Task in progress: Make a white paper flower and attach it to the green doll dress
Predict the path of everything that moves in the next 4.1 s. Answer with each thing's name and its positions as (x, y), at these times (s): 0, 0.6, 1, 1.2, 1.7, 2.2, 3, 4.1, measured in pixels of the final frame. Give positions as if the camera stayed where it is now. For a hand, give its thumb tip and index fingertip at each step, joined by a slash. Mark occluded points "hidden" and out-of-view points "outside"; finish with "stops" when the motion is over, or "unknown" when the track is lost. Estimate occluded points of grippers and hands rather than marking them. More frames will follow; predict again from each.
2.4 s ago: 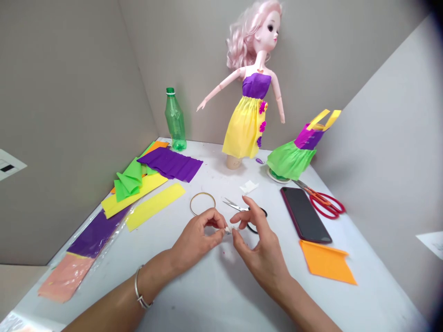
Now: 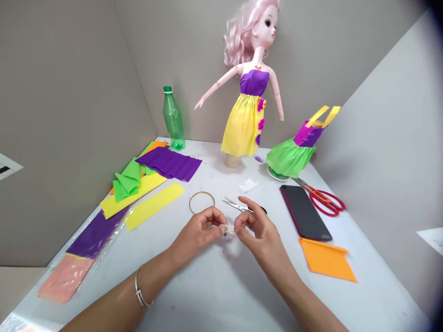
left hand: (230, 227)/(225, 225) (230, 233)/(225, 232) (230, 232)/(226, 228) (228, 229)/(224, 228) (223, 220)/(219, 220) (226, 224)/(222, 224) unknown
right hand: (237, 225)/(238, 199) (236, 226)/(234, 202) (237, 226)/(238, 199) (238, 225)/(240, 198) (233, 227)/(231, 226) (233, 228)/(233, 235) (233, 225)/(234, 234) (234, 224)/(238, 233)

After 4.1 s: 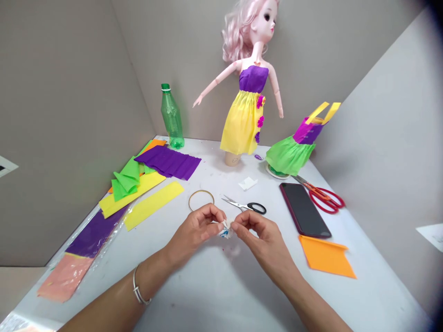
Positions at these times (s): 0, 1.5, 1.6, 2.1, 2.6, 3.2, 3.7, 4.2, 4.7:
left hand: (226, 225)/(222, 223) (225, 227)/(221, 225) (225, 227)/(221, 224) (226, 227)/(222, 226) (226, 224)/(220, 223) (226, 221)/(222, 222) (227, 223)/(223, 223) (230, 229)/(227, 214) (228, 225)/(227, 217)
right hand: (233, 222)/(237, 231) (235, 223)/(235, 230) (235, 224)/(235, 229) (235, 224)/(235, 232) (238, 219)/(237, 221) (232, 225)/(232, 227) stops

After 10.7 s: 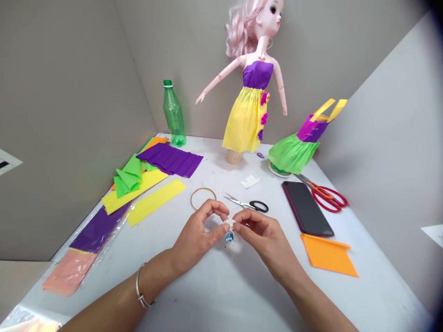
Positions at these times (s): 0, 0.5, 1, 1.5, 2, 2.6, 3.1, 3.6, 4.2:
left hand: (230, 224)/(228, 213) (230, 225)/(228, 215) (227, 222)/(225, 215) (226, 227)/(230, 228) (225, 223)/(229, 224) (226, 222)/(228, 225) stops

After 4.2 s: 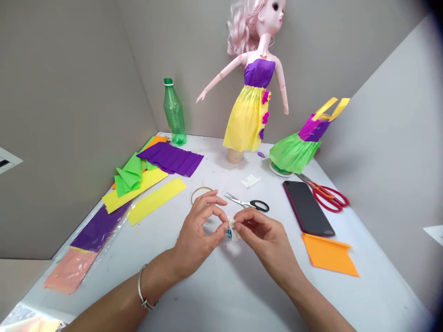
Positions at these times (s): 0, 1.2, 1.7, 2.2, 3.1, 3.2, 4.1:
small white pleated paper flower with blue patch: (231, 231) (233, 226) (236, 224) (236, 223) (230, 231) (230, 232) (232, 226)
left hand: (226, 221)/(227, 225) (228, 219)/(229, 220) (225, 211)/(227, 218) (231, 221)/(229, 225) (223, 227)/(229, 228) (225, 227)/(230, 228) (233, 224)/(230, 222)
right hand: (235, 222)/(236, 228) (238, 219)/(238, 224) (242, 215)/(241, 220) (243, 215)/(244, 219) (235, 230)/(232, 231) (236, 230)/(233, 232) (240, 220)/(240, 223)

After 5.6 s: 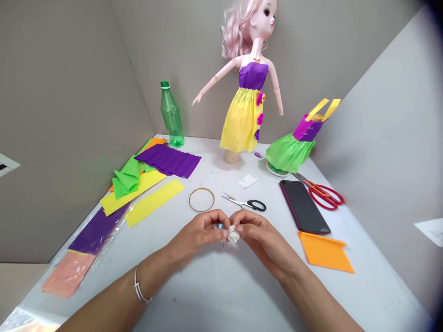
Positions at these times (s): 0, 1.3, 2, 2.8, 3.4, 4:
small white pleated paper flower with blue patch: (230, 234) (227, 226) (227, 224) (224, 224) (195, 256) (195, 256)
left hand: (232, 233)/(229, 230) (222, 223)/(227, 224) (222, 222)/(228, 225) (224, 221)/(225, 208) (211, 208)/(213, 205) (208, 205)/(210, 204)
right hand: (236, 228)/(238, 230) (231, 224)/(231, 229) (231, 223)/(232, 227) (233, 221)/(234, 226) (229, 225)/(228, 229) (217, 255)/(208, 259)

